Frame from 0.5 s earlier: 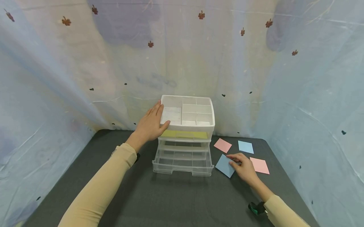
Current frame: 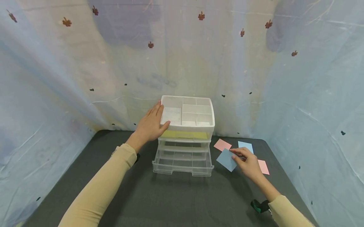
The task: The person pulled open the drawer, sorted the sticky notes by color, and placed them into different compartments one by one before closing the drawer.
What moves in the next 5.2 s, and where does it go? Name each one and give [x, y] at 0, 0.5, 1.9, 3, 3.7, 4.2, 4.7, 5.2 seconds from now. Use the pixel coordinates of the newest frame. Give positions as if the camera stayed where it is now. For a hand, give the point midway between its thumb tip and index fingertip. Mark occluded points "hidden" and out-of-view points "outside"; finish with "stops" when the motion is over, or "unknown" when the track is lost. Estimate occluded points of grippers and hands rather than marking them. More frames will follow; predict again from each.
blue sticky note pad: [227, 160] [224, 153] [188, 155] [168, 158] [166, 160] stops
right hand: [229, 154] [227, 148] [188, 151] [166, 154] [163, 153] [163, 155] stops

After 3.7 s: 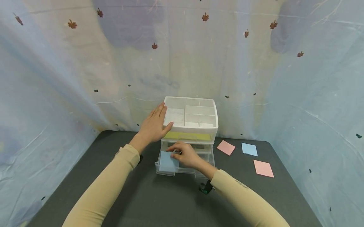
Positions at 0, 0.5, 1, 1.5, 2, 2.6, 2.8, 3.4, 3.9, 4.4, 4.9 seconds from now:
right hand: [165, 154] [166, 156] [167, 158] [167, 158] [167, 156] [175, 153] [180, 152] [201, 152] [219, 152] [234, 149] [243, 146]

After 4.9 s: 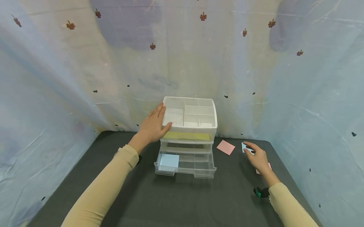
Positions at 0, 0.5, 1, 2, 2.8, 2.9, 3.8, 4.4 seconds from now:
blue sticky note pad: [247, 148] [247, 148] [248, 148] [247, 148] [247, 152] [247, 152] [242, 148] [236, 144]
right hand: [243, 145] [247, 144] [248, 144] [249, 149] [250, 151] [250, 150] [247, 143] [243, 140]

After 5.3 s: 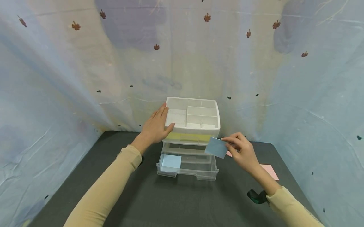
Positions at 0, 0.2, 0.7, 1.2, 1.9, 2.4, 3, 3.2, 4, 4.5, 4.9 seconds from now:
blue sticky note pad: [217, 148] [210, 151] [199, 157] [194, 161] [190, 163] stops
right hand: [222, 143] [215, 145] [202, 152] [195, 157] [191, 159] stops

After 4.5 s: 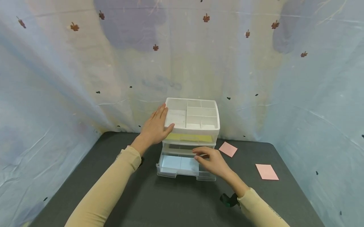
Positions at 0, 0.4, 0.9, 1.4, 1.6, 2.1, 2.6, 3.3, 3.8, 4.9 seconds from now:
clear plastic drawer: [187, 166] [187, 166] [187, 166] [187, 166] [187, 166] [188, 166] [188, 166] [187, 161] [188, 157] [188, 151]
right hand: [191, 156] [191, 158] [182, 177] [178, 182] [178, 181] [180, 177] [182, 175] [181, 168] [181, 163] [183, 154]

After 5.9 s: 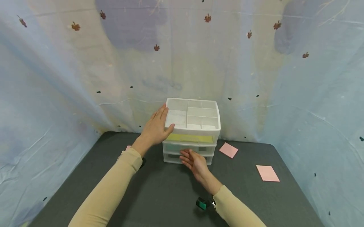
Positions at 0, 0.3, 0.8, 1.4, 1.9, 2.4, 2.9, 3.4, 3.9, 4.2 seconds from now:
right hand: [184, 150] [186, 152] [192, 146] [207, 122] [209, 114] [208, 113] unknown

